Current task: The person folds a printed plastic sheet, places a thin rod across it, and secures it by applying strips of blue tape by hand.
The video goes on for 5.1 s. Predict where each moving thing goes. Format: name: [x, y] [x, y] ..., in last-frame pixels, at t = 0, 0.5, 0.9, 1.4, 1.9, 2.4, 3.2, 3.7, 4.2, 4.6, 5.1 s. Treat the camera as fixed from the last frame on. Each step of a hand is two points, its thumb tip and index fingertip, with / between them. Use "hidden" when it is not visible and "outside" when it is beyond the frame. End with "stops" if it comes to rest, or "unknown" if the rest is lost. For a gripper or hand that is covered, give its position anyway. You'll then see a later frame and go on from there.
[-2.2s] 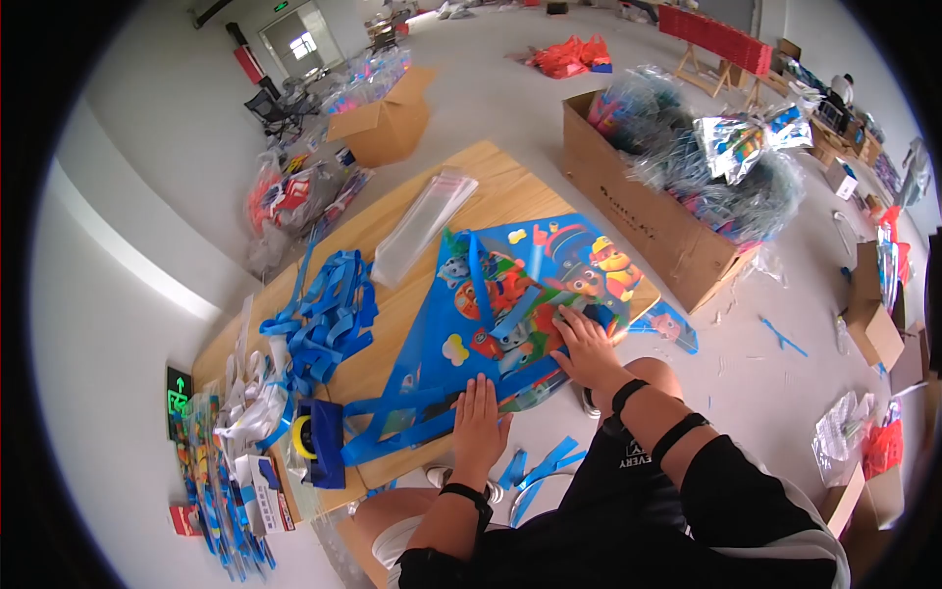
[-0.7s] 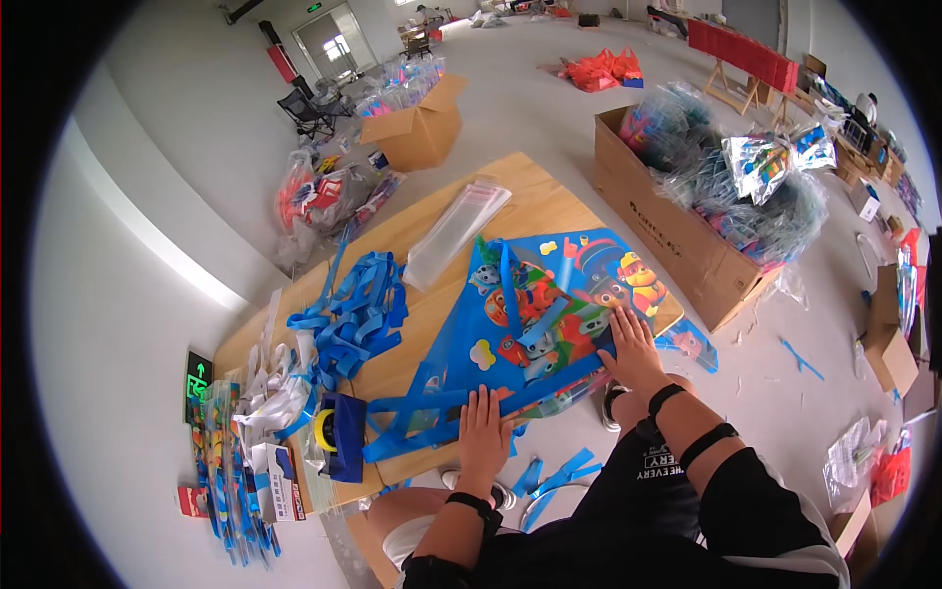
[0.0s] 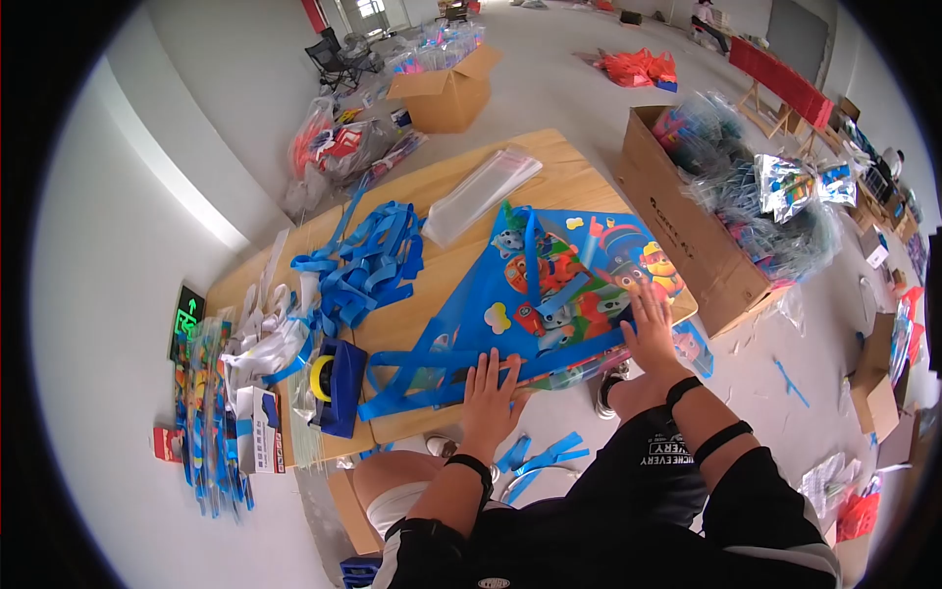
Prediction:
blue cartoon-printed plastic kite sheet: [548, 306] [540, 309] [539, 308] [539, 309] [529, 312] [528, 314] [554, 307] stops
left hand: [525, 393]/[517, 357] [522, 400]/[506, 361] [500, 419]/[480, 383] [497, 421]/[480, 383] [493, 403]/[482, 376] [495, 421]/[486, 388] [495, 423]/[481, 387] [493, 426]/[480, 389] [497, 426]/[479, 389] [506, 419]/[483, 384] [505, 418]/[484, 383]
right hand: [619, 325]/[631, 288] [524, 369]/[528, 329] [524, 369]/[528, 328] [524, 364]/[527, 326] [422, 413]/[416, 393] [433, 351]/[426, 340] [634, 316]/[640, 305] [645, 312]/[659, 302] [649, 320]/[653, 304] [650, 319]/[653, 304] [650, 297]/[650, 262]

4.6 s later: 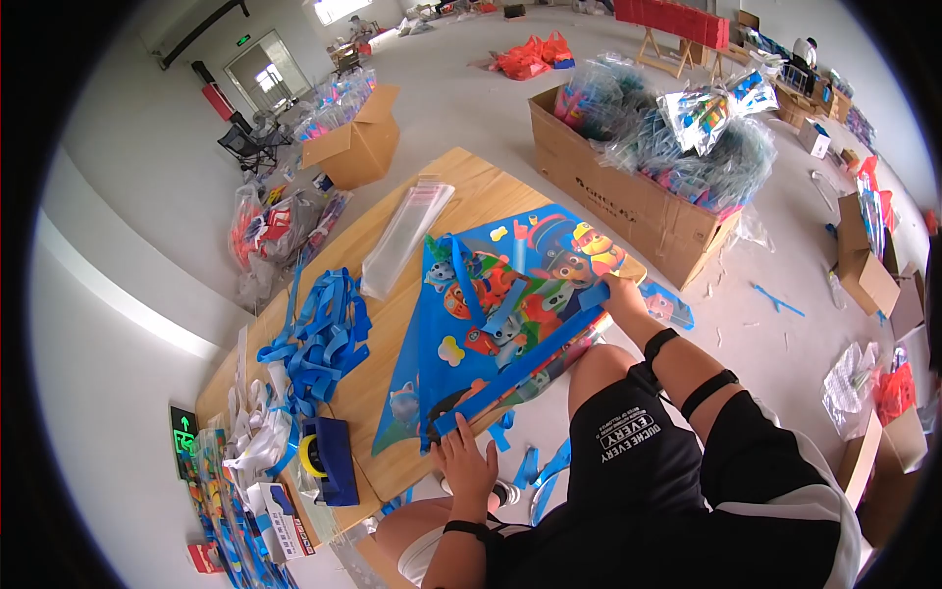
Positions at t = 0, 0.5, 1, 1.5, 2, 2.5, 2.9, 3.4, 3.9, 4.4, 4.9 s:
left hand: [491, 443]/[456, 418] [490, 442]/[457, 417] [490, 442]/[456, 417] [475, 460]/[472, 424] [483, 457]/[478, 431] [445, 439]/[434, 410] [475, 419]/[464, 388] [527, 402]/[498, 370] stops
right hand: [601, 299]/[598, 284] [588, 280]/[574, 246] [496, 380]/[494, 340] unknown

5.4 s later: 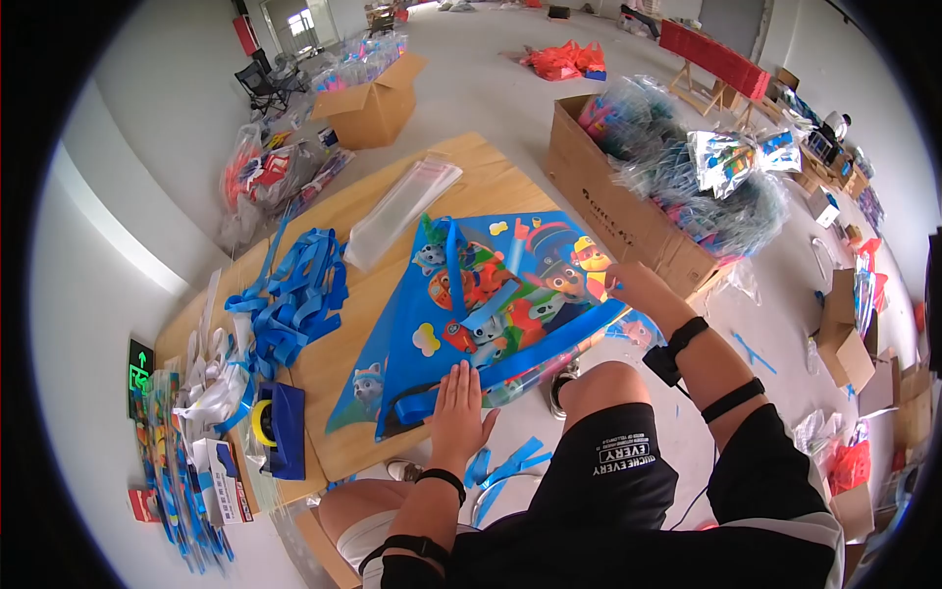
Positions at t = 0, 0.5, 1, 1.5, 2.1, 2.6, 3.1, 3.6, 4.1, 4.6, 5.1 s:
left hand: [496, 409]/[473, 370] [496, 409]/[473, 372] [496, 409]/[472, 372] [488, 408]/[464, 367] [483, 415]/[466, 379] [485, 417]/[470, 381] [486, 416]/[471, 378] [485, 422]/[478, 384] [485, 423]/[478, 383] [455, 430]/[438, 391] [426, 438]/[419, 406]
right hand: [607, 297]/[602, 283] [484, 360]/[481, 351] [514, 402]/[500, 365] [505, 412]/[502, 363] [508, 407]/[503, 363] unknown

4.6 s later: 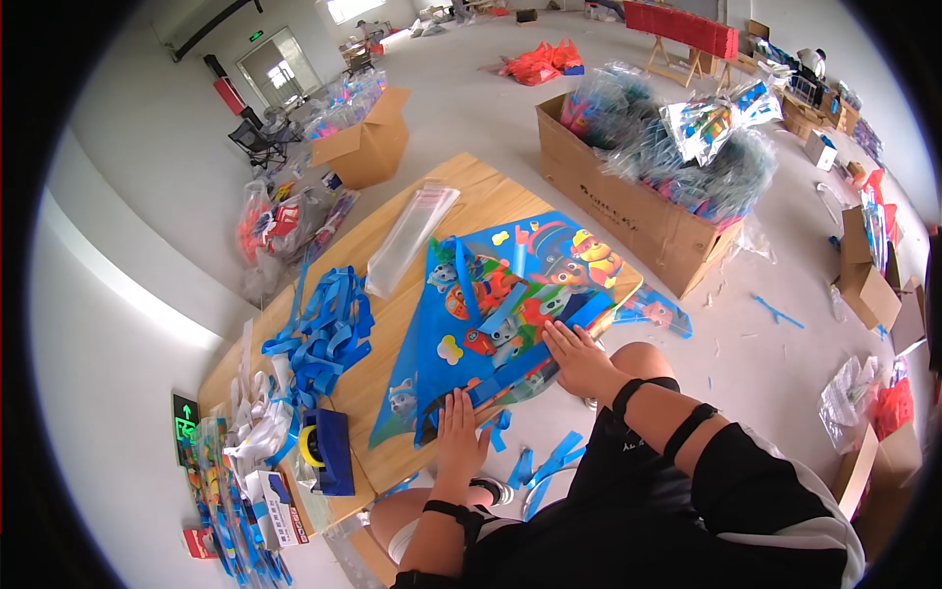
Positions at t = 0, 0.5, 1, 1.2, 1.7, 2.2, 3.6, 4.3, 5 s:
left hand: [486, 428]/[465, 394] [460, 439]/[450, 411] [465, 440]/[446, 411] [471, 432]/[449, 400] [516, 419]/[501, 381] [520, 415]/[501, 380] [515, 421]/[501, 381] [449, 432]/[448, 421] [432, 417]/[434, 407]
right hand: [559, 371]/[545, 331] [560, 370]/[547, 332] [561, 369]/[547, 331] [561, 369]/[546, 331] [562, 368]/[546, 332] [564, 369]/[546, 332] [573, 355]/[555, 335] [567, 349]/[557, 336] [562, 334]/[554, 333]

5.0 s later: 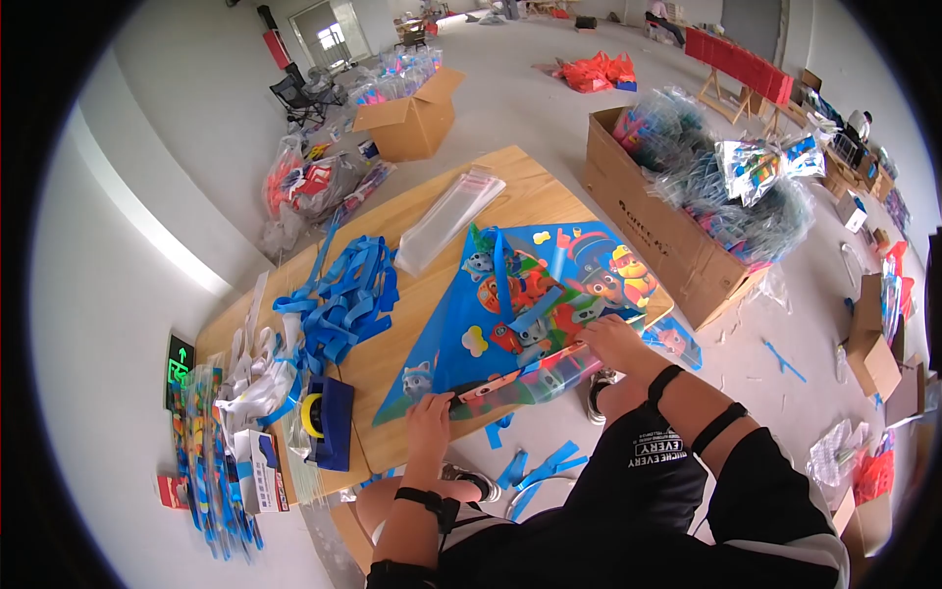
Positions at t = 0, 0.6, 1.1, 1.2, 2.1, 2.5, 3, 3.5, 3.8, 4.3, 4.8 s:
left hand: [447, 406]/[451, 396] [483, 373]/[479, 360] [517, 353]/[510, 346] [518, 353]/[510, 346] [488, 368]/[483, 345] [480, 375]/[470, 348] [481, 375]/[471, 349] [481, 374]/[472, 348] [481, 377]/[467, 345] [268, 473]/[262, 468] [310, 493]/[304, 493]
right hand: [591, 344]/[583, 342] [571, 328]/[570, 325] [572, 328]/[570, 320] [573, 329]/[571, 319] [564, 334]/[572, 298] [566, 333]/[574, 298] [567, 333]/[574, 298] [545, 343]/[558, 303] [534, 351]/[554, 311] [540, 351]/[553, 311] unknown

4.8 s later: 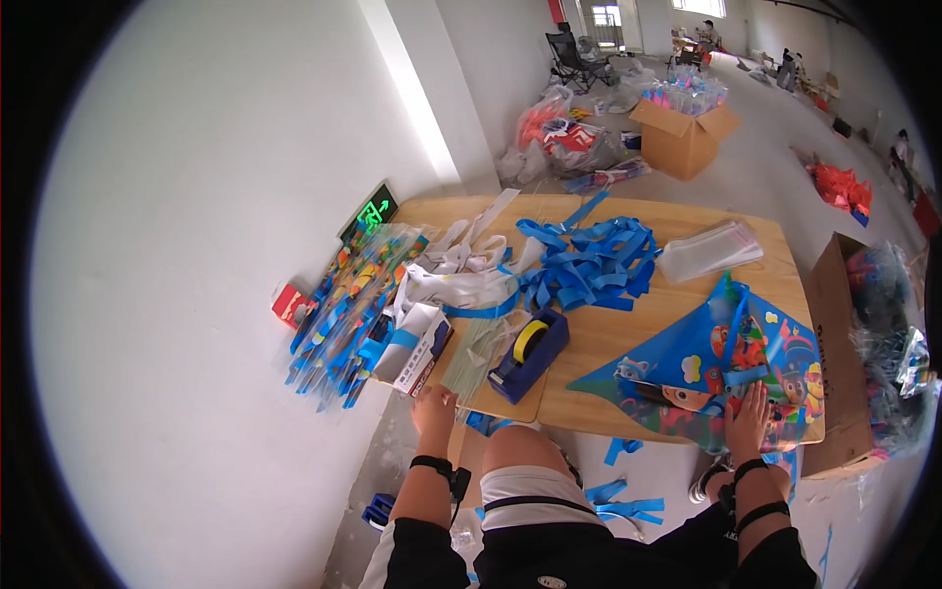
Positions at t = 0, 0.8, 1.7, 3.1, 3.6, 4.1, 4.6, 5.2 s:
left hand: [453, 398]/[446, 394] [451, 399]/[443, 386] [370, 516]/[367, 512] [630, 384]/[628, 380] [706, 411]/[707, 408] [703, 402]/[704, 400] [703, 400]/[704, 399] [692, 401]/[695, 398]

